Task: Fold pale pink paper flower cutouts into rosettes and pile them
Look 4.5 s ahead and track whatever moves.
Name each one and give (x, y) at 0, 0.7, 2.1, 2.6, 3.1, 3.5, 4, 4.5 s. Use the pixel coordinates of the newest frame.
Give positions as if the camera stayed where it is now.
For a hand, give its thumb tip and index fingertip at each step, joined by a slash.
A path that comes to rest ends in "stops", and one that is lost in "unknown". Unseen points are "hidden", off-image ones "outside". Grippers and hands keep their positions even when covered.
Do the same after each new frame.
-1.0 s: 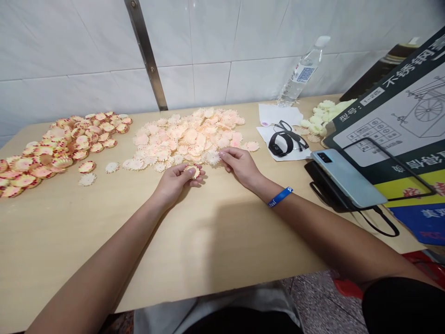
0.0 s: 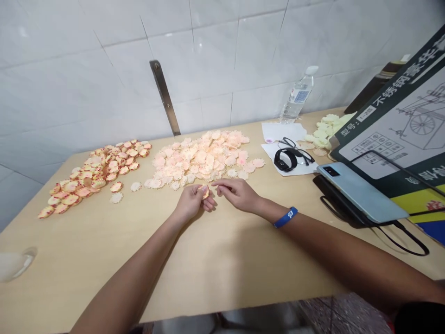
pale pink paper flower cutout: (213, 189) hidden (241, 162) (230, 171) (220, 184) (223, 184) (225, 184) (221, 185)
right hand: (221, 187)/(211, 188) (221, 184)/(212, 182) (235, 167)/(240, 168) (232, 164)/(231, 169) (216, 183)/(224, 186) (219, 182)/(221, 183) (223, 188)/(221, 178) (220, 187)/(218, 174)

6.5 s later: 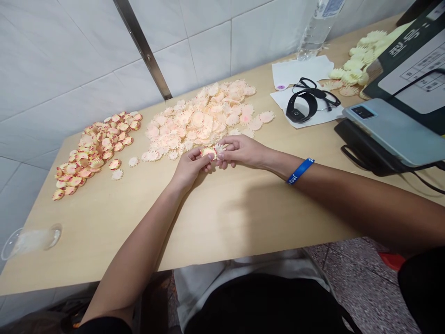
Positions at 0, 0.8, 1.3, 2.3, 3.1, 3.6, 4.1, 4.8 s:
red-edged cream paper flower: (209, 153) (207, 154) (209, 154) (200, 154) (196, 159) hidden hidden (207, 165)
pale pink paper flower cutout: (220, 149) (221, 148) (219, 145) (237, 123) (240, 118) (248, 119) (258, 129) (258, 129)
left hand: (218, 155)/(212, 158) (216, 154)/(213, 155) (218, 156)/(217, 159) (211, 155)/(201, 154) (208, 160)/(210, 161) (202, 152)/(208, 154) (211, 161)/(215, 169) (210, 164)/(214, 172)
right hand: (213, 160)/(217, 153) (216, 155)/(224, 157) (216, 153)/(224, 154) (230, 135)/(236, 132) (228, 130)/(233, 121) (240, 120)/(232, 98) (213, 158)/(209, 133) (212, 159)/(208, 138)

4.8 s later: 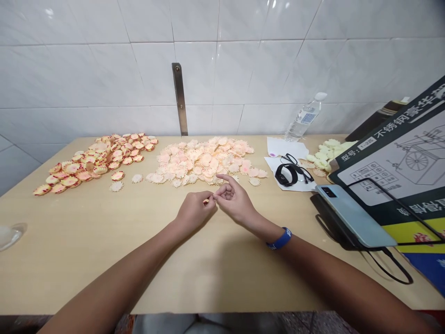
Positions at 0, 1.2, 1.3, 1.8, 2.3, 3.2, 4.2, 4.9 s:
red-edged cream paper flower: (207, 200) (197, 193) (197, 194) (201, 192) (212, 191) (212, 200) stops
left hand: (211, 200)/(212, 208) (213, 187)/(210, 202) (212, 188)/(211, 203) (206, 192)/(208, 182) (215, 188)/(218, 181) (221, 197)/(215, 205) (218, 195)/(213, 204) (215, 191)/(211, 203)
right hand: (213, 197)/(214, 177) (224, 192)/(218, 181) (224, 192)/(218, 181) (220, 191)/(217, 192) (208, 197)/(213, 206) (217, 188)/(217, 199) (213, 196)/(221, 207) (214, 197)/(220, 208)

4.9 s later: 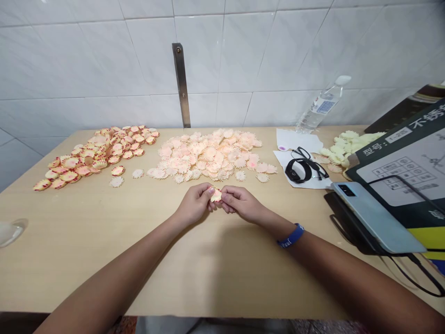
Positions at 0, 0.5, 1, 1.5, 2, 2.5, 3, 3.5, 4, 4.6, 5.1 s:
red-edged cream paper flower: (216, 196) (218, 190) (222, 193) (223, 194) (218, 187) (216, 192) (213, 194) stops
left hand: (219, 188)/(215, 200) (220, 193)/(223, 179) (225, 198)/(224, 195) (224, 196)/(224, 200) (223, 190)/(217, 197) (225, 194)/(220, 198) (221, 190)/(216, 199) (221, 187)/(208, 198) (225, 194)/(210, 202) (222, 198)/(209, 201) (223, 193)/(212, 203)
right hand: (219, 194)/(225, 205) (220, 193)/(228, 208) (225, 190)/(224, 207) (224, 192)/(226, 208) (222, 189)/(223, 201) (215, 199)/(221, 197) (220, 191)/(220, 198) (219, 191)/(220, 199) (220, 193)/(221, 201) (222, 190)/(221, 195) (222, 189)/(221, 194)

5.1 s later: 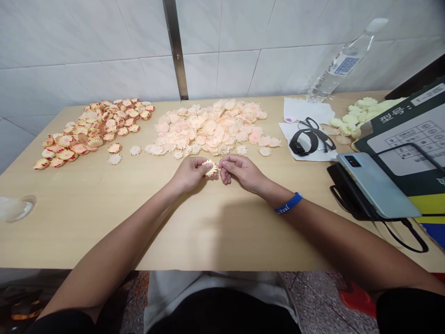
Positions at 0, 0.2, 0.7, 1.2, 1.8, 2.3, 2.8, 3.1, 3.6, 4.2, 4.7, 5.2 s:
red-edged cream paper flower: (211, 169) (211, 168) (211, 170) (215, 164) (211, 166) (217, 162) stops
left hand: (223, 166)/(212, 177) (220, 171)/(210, 171) (219, 160)/(209, 174) (215, 166)/(215, 171) (211, 167)/(204, 173) (215, 168)/(216, 173) (213, 163)/(216, 168) (214, 163)/(216, 170) (217, 165)/(218, 168) (216, 166)/(219, 165) (213, 165)/(215, 168) (207, 164)/(206, 166)
right hand: (222, 162)/(220, 169) (222, 162)/(221, 169) (219, 165)/(219, 172) (217, 165)/(218, 180) (214, 168)/(216, 175) (216, 164)/(216, 173) (214, 168)/(214, 163) (213, 167)/(216, 167) (217, 162)/(222, 173) (221, 164)/(223, 179) (218, 164)/(220, 178) (221, 167)/(227, 178)

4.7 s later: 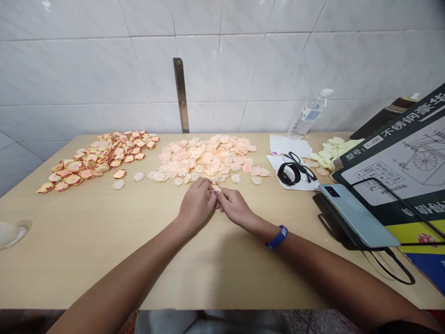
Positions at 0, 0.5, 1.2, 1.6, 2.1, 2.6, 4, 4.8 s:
red-edged cream paper flower: (216, 188) (216, 190) (212, 195) (217, 192) (217, 192) (216, 190) (212, 194) (212, 198)
pale pink paper flower cutout: hidden (210, 189) (205, 186) (195, 174) (196, 181) (201, 182) hidden hidden
left hand: (211, 192)/(213, 195) (206, 191)/(205, 193) (207, 187)/(205, 193) (194, 170)/(190, 172) (201, 177)/(195, 181) (200, 177)/(202, 177) (216, 190)/(211, 201) (211, 191)/(209, 204)
right hand: (216, 191)/(218, 205) (219, 194)/(224, 205) (213, 195)/(221, 209) (217, 188)/(226, 209) (216, 191)/(218, 198) (214, 191)/(212, 190) (213, 197)/(218, 208) (214, 198)/(219, 210)

